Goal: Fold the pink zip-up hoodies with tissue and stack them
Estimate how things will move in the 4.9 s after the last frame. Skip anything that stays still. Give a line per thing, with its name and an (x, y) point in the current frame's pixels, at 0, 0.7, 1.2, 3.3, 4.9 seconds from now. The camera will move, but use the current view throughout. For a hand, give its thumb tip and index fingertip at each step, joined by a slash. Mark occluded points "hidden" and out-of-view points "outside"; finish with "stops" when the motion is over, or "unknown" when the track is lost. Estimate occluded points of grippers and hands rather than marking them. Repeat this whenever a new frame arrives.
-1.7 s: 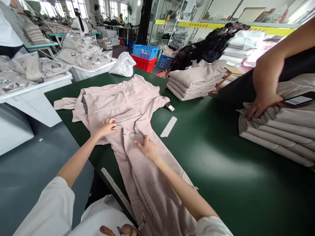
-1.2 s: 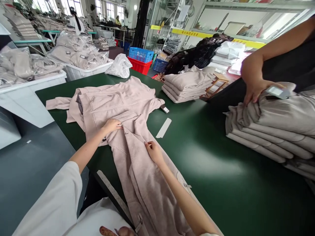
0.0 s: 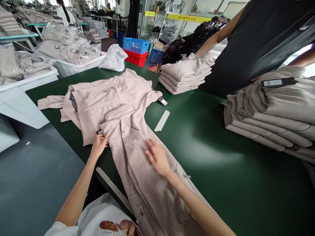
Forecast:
pink zip-up hoodie: (145, 167) (154, 166) (180, 169) (226, 224) (187, 185)
left hand: (107, 134)/(103, 134) (120, 122)/(116, 121) unknown
right hand: (148, 151)/(147, 142) (175, 152)/(183, 160) (213, 162)/(214, 168) (280, 228)/(254, 208) (227, 166)/(233, 170)

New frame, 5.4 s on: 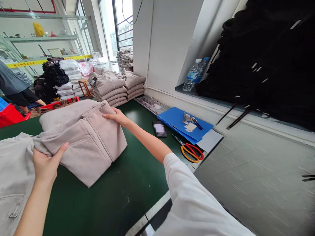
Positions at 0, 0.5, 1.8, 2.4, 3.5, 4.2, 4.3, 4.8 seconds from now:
pink zip-up hoodie: (84, 141) (99, 162) (101, 164) (103, 163) (101, 206) (100, 207) stops
left hand: (71, 143)/(57, 138) (111, 188)/(117, 183) (128, 191)/(133, 182) (97, 161)/(95, 155) (85, 215)/(80, 209) (91, 191)/(92, 187) (92, 192)/(94, 186) (95, 194)/(97, 186)
right hand: (103, 116)/(104, 112) (130, 148)/(128, 142) (166, 136)/(164, 130) (161, 137)/(160, 132) (117, 188)/(115, 178) (93, 190)/(99, 189) (93, 193)/(100, 192) (96, 196)/(102, 190)

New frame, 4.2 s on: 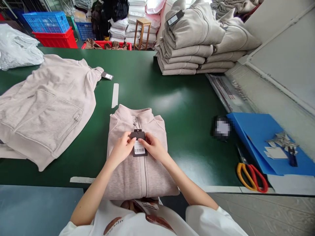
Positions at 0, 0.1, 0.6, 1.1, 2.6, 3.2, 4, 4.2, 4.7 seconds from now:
left hand: (135, 138)/(134, 136) (136, 140)/(135, 136) (138, 143)/(138, 137) (139, 144)/(137, 138) (133, 135)/(132, 134) (133, 136)/(130, 137) (130, 134)/(128, 131) (132, 136)/(131, 129) (136, 140)/(136, 139)
right hand: (138, 139)/(140, 140) (138, 141)/(140, 143) (141, 146)/(142, 143) (147, 146)/(146, 144) (144, 123)/(145, 126) (127, 128)/(126, 129) (134, 119)/(132, 123) (143, 128)/(147, 135) (142, 145)/(140, 140)

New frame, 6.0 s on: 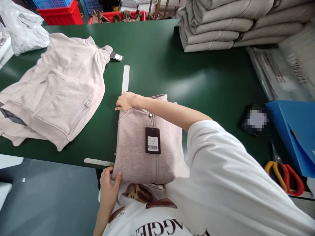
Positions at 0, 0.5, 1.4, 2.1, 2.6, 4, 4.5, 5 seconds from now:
pink zip-up hoodie: (149, 141) (149, 138) (153, 141) (150, 144) (149, 141) (151, 137) (149, 135) (155, 118)
left hand: (119, 170)/(116, 169) (115, 163)/(114, 172) (136, 171)/(137, 176) (130, 177)/(131, 173) (125, 176)/(127, 185) (183, 104)/(176, 104) (153, 124)/(148, 110) (157, 100)/(155, 91)
right hand: (115, 108)/(121, 107) (113, 97)/(116, 98) (189, 158)/(184, 159) (179, 167)/(181, 166) (175, 168)/(173, 167) (185, 163)/(182, 164) (139, 158)/(145, 139) (147, 130)/(152, 116)

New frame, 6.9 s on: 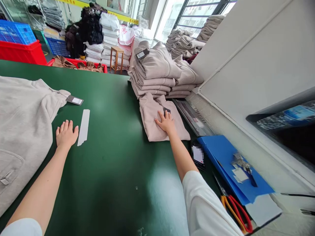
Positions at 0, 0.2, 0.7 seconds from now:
right hand: (155, 119)/(159, 111) (156, 118)/(159, 110) (108, 136)/(113, 126)

